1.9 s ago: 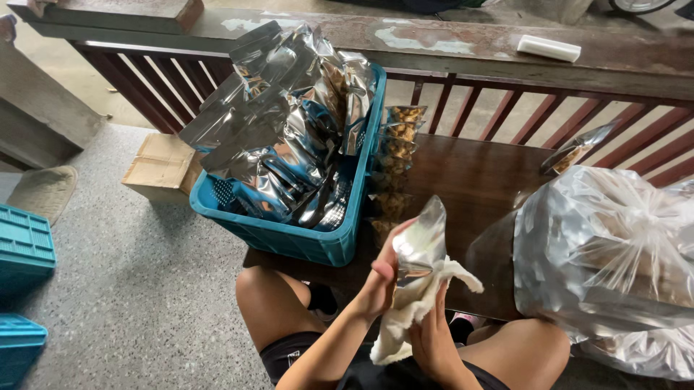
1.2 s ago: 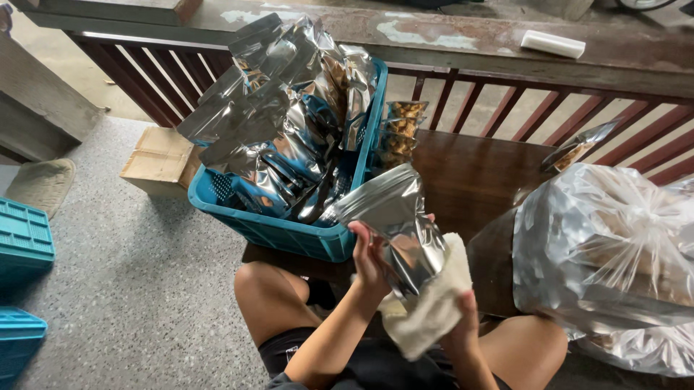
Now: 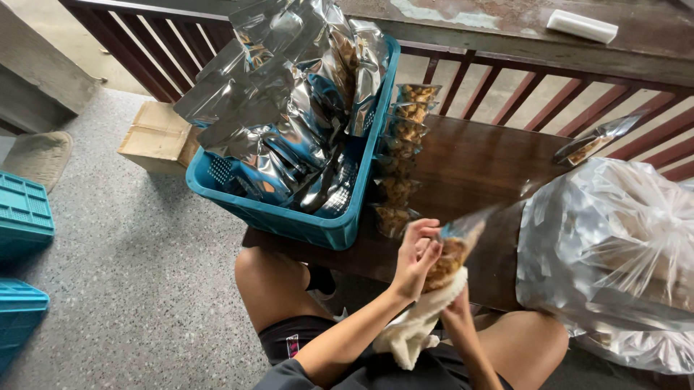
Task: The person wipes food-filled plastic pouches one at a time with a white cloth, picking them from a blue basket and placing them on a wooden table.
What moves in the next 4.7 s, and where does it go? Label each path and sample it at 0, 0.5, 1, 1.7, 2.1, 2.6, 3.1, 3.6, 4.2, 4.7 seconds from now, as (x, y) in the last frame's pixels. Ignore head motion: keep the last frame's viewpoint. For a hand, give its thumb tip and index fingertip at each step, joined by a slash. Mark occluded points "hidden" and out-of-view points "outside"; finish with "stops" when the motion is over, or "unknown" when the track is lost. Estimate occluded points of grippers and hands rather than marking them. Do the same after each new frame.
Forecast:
white cloth: (418, 323) (403, 291) (398, 268) (484, 282) (448, 239) (458, 232) (452, 294) (451, 263) (445, 286) (457, 302)
silver-backed snack pouch: (450, 255) (397, 249) (383, 236) (388, 231) stops
silver-backed snack pouch: (368, 78) (368, 78) (368, 78) (369, 59) (369, 54) (424, 190) (411, 299) (408, 305) (416, 308) (423, 311)
left hand: (438, 245)/(435, 224) (382, 247)/(380, 227) (381, 241)/(366, 221) (372, 84)/(346, 67) (378, 85)/(361, 72) (444, 226)/(457, 199) (418, 238)/(415, 243) (413, 240)/(414, 240) (420, 259)/(419, 251) (420, 253)/(430, 247)
right hand: (434, 298)/(449, 268) (403, 268)/(404, 245) (407, 249)/(412, 236) (481, 214)/(477, 200) (454, 249)/(451, 238) (472, 220)/(477, 202) (455, 268)/(449, 246) (438, 284)/(458, 244) (444, 277)/(451, 253) (444, 276)/(430, 254)

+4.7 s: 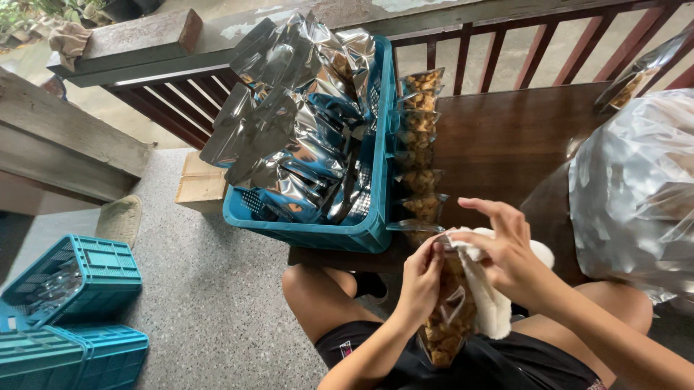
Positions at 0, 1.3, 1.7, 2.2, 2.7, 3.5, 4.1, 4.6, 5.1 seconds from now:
white cloth: (490, 284) (463, 246) (484, 222) (471, 289) (471, 293) (473, 232) (455, 239) (449, 237) (414, 230)
silver-backed snack pouch: (448, 300) (448, 306) (443, 304) (441, 306) (431, 296) (435, 276) (425, 241) (421, 265) (388, 222)
left hand: (442, 242)/(453, 233) (428, 251)/(444, 243) (418, 250)/(436, 247) (420, 252)/(426, 249) (408, 247)/(418, 237) (389, 202)/(407, 213) (407, 226)/(419, 203) (407, 269)/(444, 237) (394, 249)/(407, 222)
right hand: (472, 260)/(451, 241) (467, 268)/(444, 247) (490, 252)/(480, 245) (459, 280)/(424, 244) (454, 248)/(446, 236) (451, 281)/(477, 223) (456, 278)/(442, 272) (409, 279)/(428, 234) (405, 261)/(436, 196)

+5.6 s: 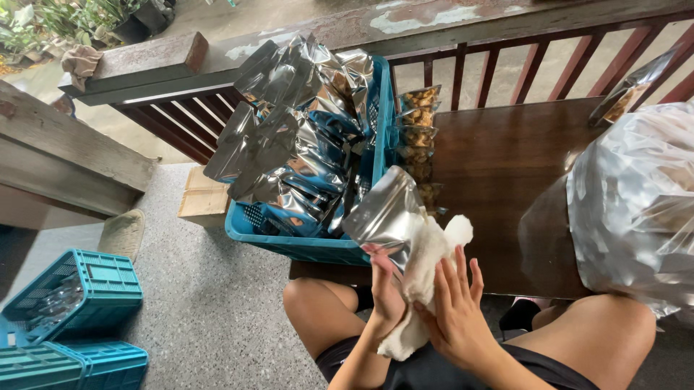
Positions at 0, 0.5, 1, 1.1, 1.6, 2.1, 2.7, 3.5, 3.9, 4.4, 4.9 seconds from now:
white cloth: (425, 276) (417, 261) (481, 310) (475, 314) (445, 256) (439, 281) (502, 330) (487, 175) (472, 139) (478, 155) (485, 189)
silver-backed snack pouch: (390, 222) (391, 233) (415, 238) (422, 235) (423, 225) (415, 231) (484, 272) (482, 125) (461, 96) (459, 107) (459, 107)
left hand: (372, 257)/(394, 229) (395, 266)/(405, 233) (368, 243)/(398, 222) (394, 229)/(379, 212) (406, 259)/(425, 232) (404, 262)/(405, 236) (454, 260)/(453, 268) (491, 124)/(471, 120) (466, 93)/(443, 94) (492, 122)/(481, 125) (495, 162)/(496, 149)
right hand: (421, 308)/(440, 263) (409, 279)/(439, 225) (479, 293)/(472, 271) (483, 294)/(473, 276) (418, 293)/(425, 245) (426, 283)/(457, 238) (514, 298)/(523, 270) (487, 137)/(503, 122) (463, 104)/(477, 83) (483, 120)/(481, 119) (516, 183)/(517, 147)

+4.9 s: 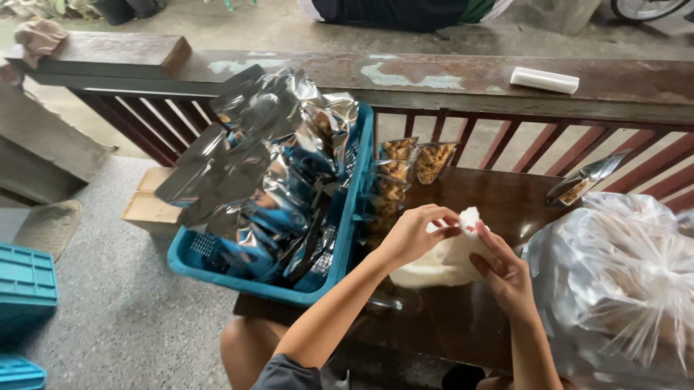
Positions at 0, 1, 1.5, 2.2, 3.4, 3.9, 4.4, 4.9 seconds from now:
white cloth: (442, 260) (410, 314) (421, 285) (424, 309) (472, 380) (377, 375) (366, 385) (443, 353)
silver-backed snack pouch: (330, 127) (330, 127) (325, 109) (412, 300) outside outside outside outside
left hand: (455, 235)/(459, 220) (364, 178)/(366, 177) (333, 109)/(329, 111) (414, 342)/(414, 324) (361, 352)/(363, 333) (347, 373)/(359, 359) (350, 381)/(357, 386) (341, 381)/(362, 381)
right hand: (473, 259)/(479, 222) (400, 307)/(396, 296) (415, 282)/(410, 269) (419, 317)/(416, 288) outside/(470, 365) outside/(377, 369) outside outside/(434, 385)

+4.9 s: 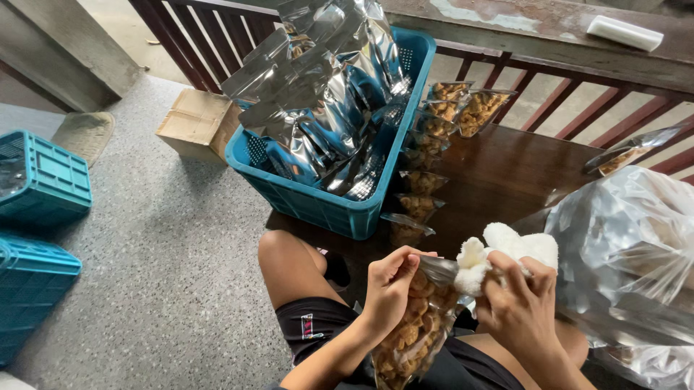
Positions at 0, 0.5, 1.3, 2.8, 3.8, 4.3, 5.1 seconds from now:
white cloth: (501, 256) (460, 269) (500, 262) (475, 294) (484, 288) (470, 259) (450, 300)
silver-backed snack pouch: (415, 323) (425, 337) (426, 328) (431, 330) (458, 278) (464, 242) (445, 215)
left hand: (419, 252)/(435, 258) (443, 275)/(450, 269) (426, 272)/(437, 261) (434, 273)/(449, 259) (441, 226)/(440, 220) (429, 244)/(465, 222) (441, 242)/(442, 207)
right hand: (482, 298)/(489, 280) (466, 303)/(456, 287) (498, 302)/(504, 284) (463, 283)/(461, 253) (482, 295)/(462, 279) (433, 290)/(445, 250) (438, 292)/(475, 259)

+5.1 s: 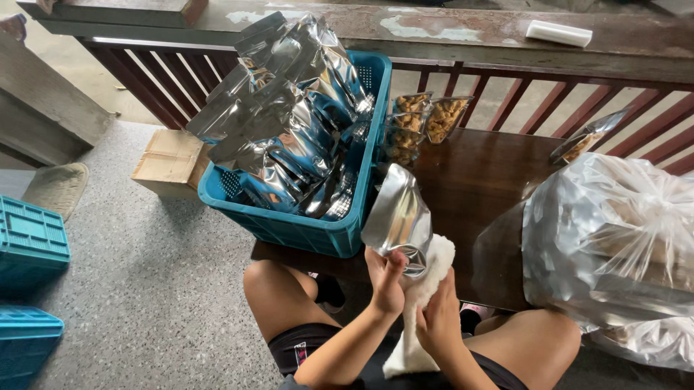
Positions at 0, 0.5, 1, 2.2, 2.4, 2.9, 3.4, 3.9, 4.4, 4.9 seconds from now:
white cloth: (425, 303) (428, 328) (455, 259) (449, 268) (457, 286) (490, 251) (460, 182) (448, 169) (473, 105) (445, 192)
silver-backed snack pouch: (401, 222) (436, 231) (439, 235) (437, 246) (457, 259) (503, 204) (461, 144) (447, 126) (442, 120) (436, 112)
silver-backed snack pouch: (346, 80) (346, 80) (346, 80) (346, 80) (346, 80) (346, 80) (346, 80) (346, 80) (346, 80) (335, 97)
left hand: (400, 249)/(402, 214) (390, 220)/(370, 198) (420, 247)/(426, 220) (420, 279)/(433, 236) (459, 294)/(449, 249) (493, 201)/(504, 162) (447, 127)/(451, 128) (442, 109)/(443, 97) (339, 44)/(322, 27) (344, 93)/(334, 101)
right hand: (413, 297)/(443, 260) (486, 301)/(472, 282) (436, 265)/(457, 233) (432, 288)/(462, 249) (484, 246)/(481, 217) (516, 216)/(517, 206) (473, 144)/(474, 140) (456, 131)/(458, 126) (523, 106)/(512, 89) (477, 176)/(452, 167)

